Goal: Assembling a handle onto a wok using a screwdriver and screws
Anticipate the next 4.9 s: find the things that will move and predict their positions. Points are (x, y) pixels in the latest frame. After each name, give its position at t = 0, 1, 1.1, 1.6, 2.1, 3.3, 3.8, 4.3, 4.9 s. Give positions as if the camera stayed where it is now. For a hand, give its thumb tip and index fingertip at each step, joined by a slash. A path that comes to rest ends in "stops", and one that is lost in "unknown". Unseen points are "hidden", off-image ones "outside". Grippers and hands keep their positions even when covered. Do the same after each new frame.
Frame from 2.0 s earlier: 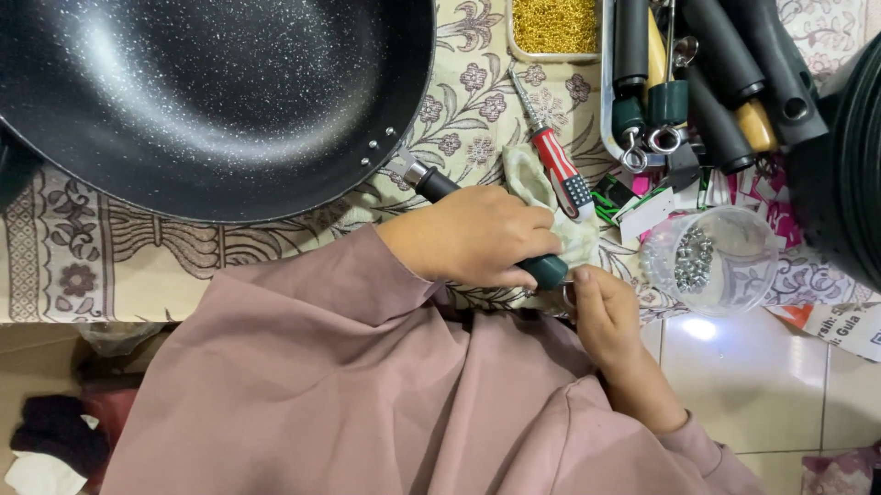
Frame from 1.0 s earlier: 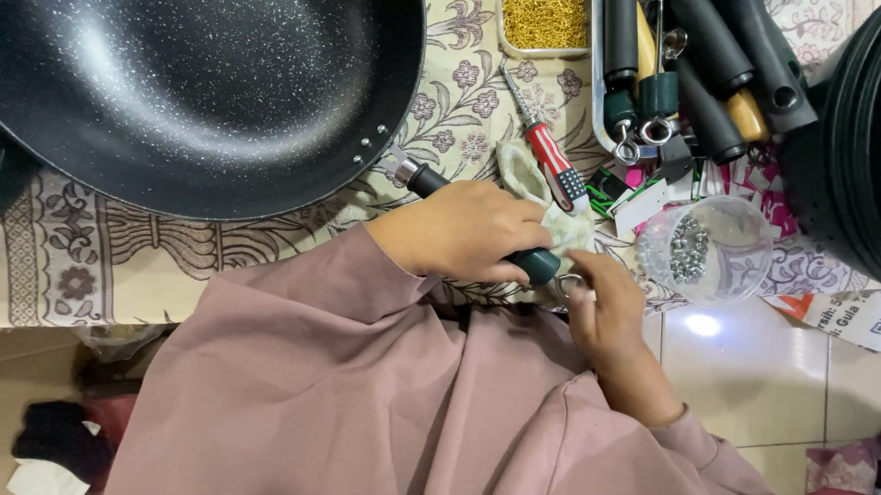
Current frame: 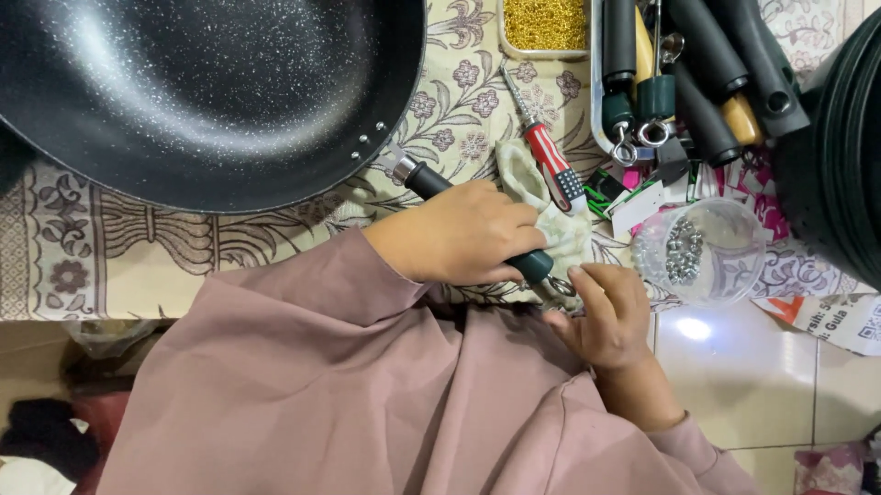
black cylindrical handle grip: (434, 186) (440, 193) (440, 191) (451, 200) (448, 199) (444, 193) (441, 195) stops
black speckled wok: (200, 58) (203, 43) (200, 40) (213, 30) (218, 37) (217, 50) (214, 54) (214, 64) (207, 66)
left hand: (519, 276)/(529, 241) (521, 276)/(535, 241) (521, 277)/(535, 241) (540, 284)/(549, 256) (540, 285)/(535, 251) (540, 279)/(535, 245) (541, 281)/(532, 245) (535, 284)/(525, 246) (525, 279)/(520, 241)
right hand: (544, 315)/(572, 267) (555, 290)/(558, 262) (562, 282)/(553, 265) (575, 271)/(553, 287) (555, 287)/(560, 280) (569, 273)/(551, 285) (551, 298)/(555, 273) (549, 304)/(574, 272) (554, 270)/(551, 274)

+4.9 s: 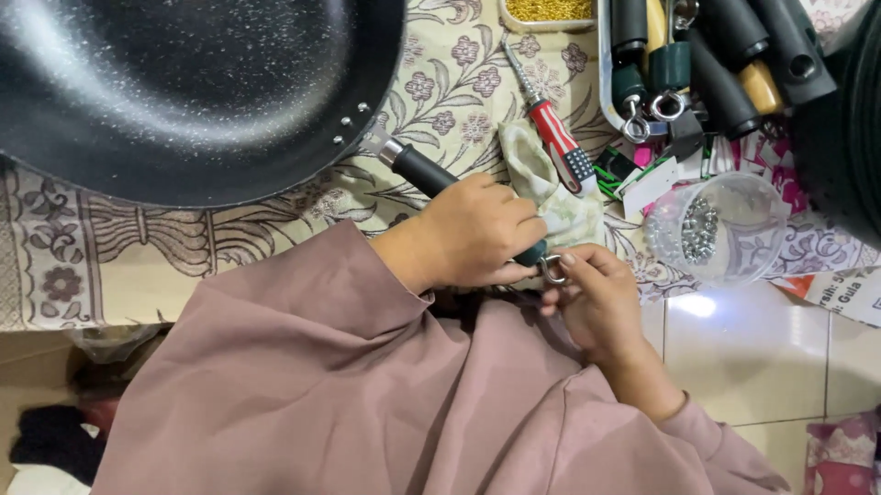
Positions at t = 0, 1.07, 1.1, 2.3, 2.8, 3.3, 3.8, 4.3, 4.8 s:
black cylindrical handle grip: (438, 182) (436, 178) (435, 179) (432, 183) (428, 180) (427, 184) (434, 186) (481, 210) (503, 225)
dark green handle end cap: (531, 252) (535, 252) (534, 253) (518, 251) (519, 246) (516, 249) (531, 257) (557, 256) (587, 274)
long steel eye bolt: (553, 269) (551, 270) (551, 271) hidden (539, 264) (538, 268) (555, 273) (576, 276) (609, 295)
black speckled wok: (186, 52) (169, 46) (167, 48) (153, 8) (148, 2) (129, 15) (144, 25) (150, 30) (162, 29)
left hand: (534, 267)/(527, 228) (536, 267)/(530, 230) (535, 267)/(530, 230) (501, 264)/(506, 221) (502, 255)/(498, 225) (503, 260)/(499, 224) (504, 220)/(501, 235) (495, 201)/(495, 213) (519, 224)/(515, 238)
right hand: (562, 257)/(559, 261) (549, 284)/(560, 259) (552, 278)/(556, 259) (518, 275)/(530, 253) (509, 269)/(546, 235) (514, 266)/(527, 236) (521, 272)/(541, 237) (545, 266)/(557, 236) (578, 285)/(589, 254)

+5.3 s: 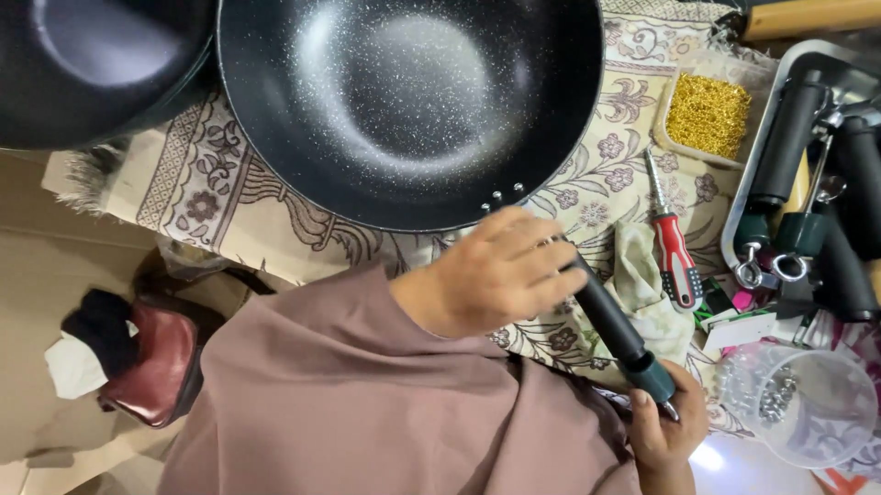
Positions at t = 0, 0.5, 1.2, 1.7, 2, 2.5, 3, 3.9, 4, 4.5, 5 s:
black cylindrical handle grip: (603, 311) (590, 300) (599, 305) (620, 305) (655, 345) (642, 348) (701, 369) outside (878, 209) (834, 192) (834, 192)
dark green handle end cap: (652, 380) (646, 379) (664, 379) (686, 381) (721, 408) (705, 405) (735, 431) outside outside (825, 283) (821, 306)
long steel eye bolt: (670, 410) (669, 411) (696, 414) (720, 411) (728, 417) (741, 427) (767, 469) outside outside outside (821, 336)
left hand: (571, 275)/(579, 274) (535, 251)/(550, 229) (540, 248)/(550, 222) (543, 251)/(555, 218) (632, 349)/(652, 291) (628, 330)/(661, 315) (775, 358)/(788, 362) (729, 321)/(787, 303) (744, 327)/(783, 305) (733, 304)/(768, 281) (708, 308)/(756, 287)
right hand: (641, 390)/(659, 363) (642, 393)/(655, 364) (676, 402)/(665, 365) (709, 405)/(683, 365) (752, 427)/(683, 402) (739, 423)/(695, 382) (720, 445)/(745, 397) outside outside (801, 291)/(851, 253) outside

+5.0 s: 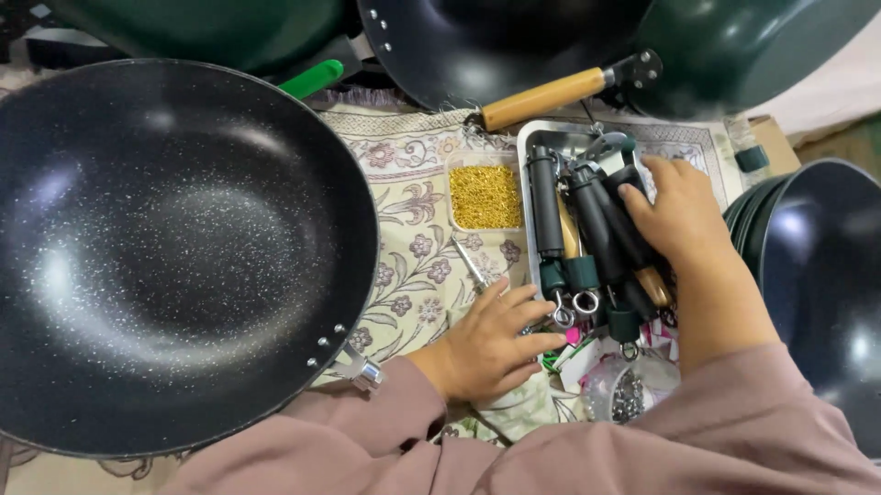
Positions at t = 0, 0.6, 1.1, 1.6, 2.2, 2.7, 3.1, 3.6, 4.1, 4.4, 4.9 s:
second long steel eye bolt: (619, 124) (565, 119) (568, 116) (604, 134) (499, 336) (472, 316) (468, 304) (471, 299) (521, 360) (522, 368) (525, 378)
second dark green handle end cap: hidden hidden (632, 136) (672, 171) (559, 406) (517, 390) (536, 377) (535, 364) (564, 376) (566, 388) (588, 383)
left hand: (538, 371)/(561, 343) (532, 360)/(553, 333) (530, 361)/(549, 335) (530, 364)/(545, 352) (522, 346)/(532, 344) (489, 312)/(504, 310) (476, 296)/(487, 286) (480, 299)/(487, 294) (523, 388)/(528, 365) (513, 357)/(519, 343) (513, 362)/(523, 352)
right hand: (627, 189)/(646, 156) (601, 134)/(617, 116) (622, 120)/(624, 128) (666, 152)/(666, 162) (567, 388)/(559, 380) (506, 390)/(520, 363) (566, 373)/(553, 356) (532, 354)/(545, 334) (574, 361)/(567, 356) (554, 373)/(558, 364) (566, 382)/(612, 383)

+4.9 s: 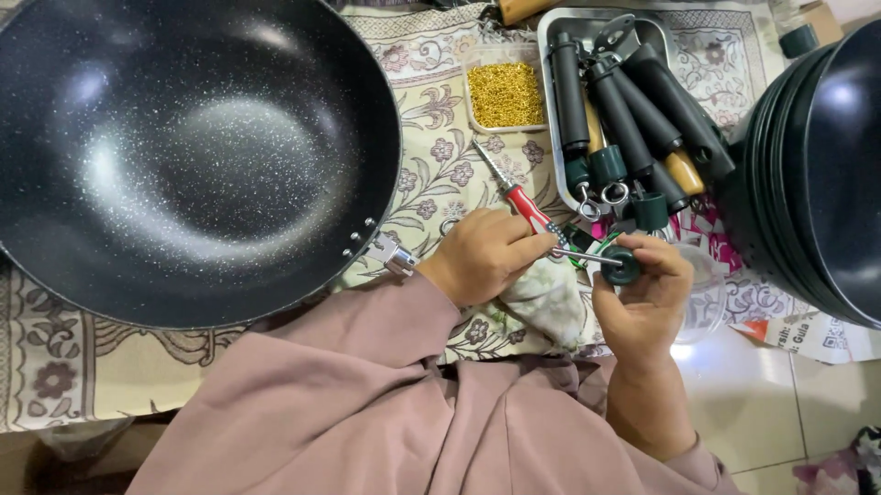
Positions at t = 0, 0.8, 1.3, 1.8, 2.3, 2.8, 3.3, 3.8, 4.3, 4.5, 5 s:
black cylindrical handle grip: (619, 121) (619, 121) (619, 121) (619, 121) (619, 121) (619, 121) (619, 121) (619, 121) (619, 121) (613, 123) (622, 85)
second long steel eye bolt: (557, 252) (567, 245) (527, 232) (514, 285) (482, 298) (479, 290) (508, 274) (454, 241) stops
second dark green handle end cap: (619, 265) (549, 261) (535, 264) (541, 314) (529, 324) (529, 317) (548, 301) (484, 262) (482, 269) stops
left hand: (543, 247)/(553, 238) (554, 294)/(576, 228) (546, 292)/(559, 236) (476, 344)/(486, 312) (395, 264)/(404, 257) (393, 271)/(401, 251) (454, 334)/(464, 320) (477, 325)/(503, 273) (477, 333)/(496, 285) (478, 333)/(495, 298) (462, 349)/(479, 339)
right hand: (596, 269)/(644, 261) (563, 295)/(651, 252) (519, 305)/(519, 271) (546, 330)/(540, 307) (554, 338)/(538, 309) (557, 330)/(542, 302) (575, 318)/(565, 292) (508, 299)/(506, 276) (637, 179)/(655, 150) (624, 174)/(645, 150) (647, 152)/(671, 117)

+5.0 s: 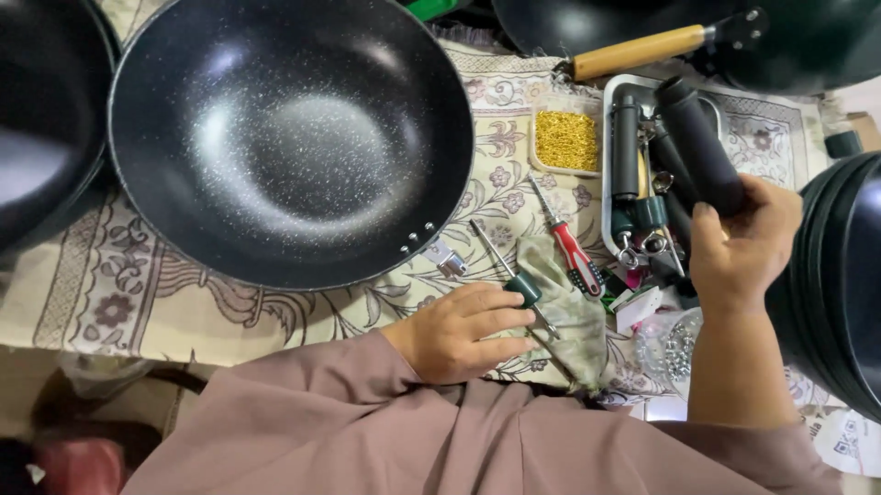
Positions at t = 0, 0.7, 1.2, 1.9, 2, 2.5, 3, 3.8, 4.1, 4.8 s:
black cylindrical handle grip: (699, 144) (583, 297) (521, 321) (490, 328) (487, 327) (504, 317) (509, 306) (529, 309) (530, 306) (518, 306)
black speckled wok: (290, 135) (290, 135) (290, 135) (290, 135) (290, 135) (290, 135) (308, 135) (326, 128) (324, 128) (315, 131)
left hand: (513, 350)/(530, 345) (409, 289)/(418, 274) (477, 336)/(473, 305) (493, 341)/(496, 304) (495, 337)/(492, 303) (457, 281)/(478, 285) (448, 256)/(441, 257) (465, 268)/(463, 243) (458, 263)/(461, 247) (457, 265)/(452, 256)
right hand: (710, 209)/(739, 182) (628, 342)/(654, 314) (561, 361)/(586, 335) (525, 368)/(545, 330) (524, 367)/(541, 333) (536, 355)/(541, 324) (543, 344)/(544, 314) (555, 347)/(555, 318) (554, 345)/(558, 313) (550, 345)/(564, 315)

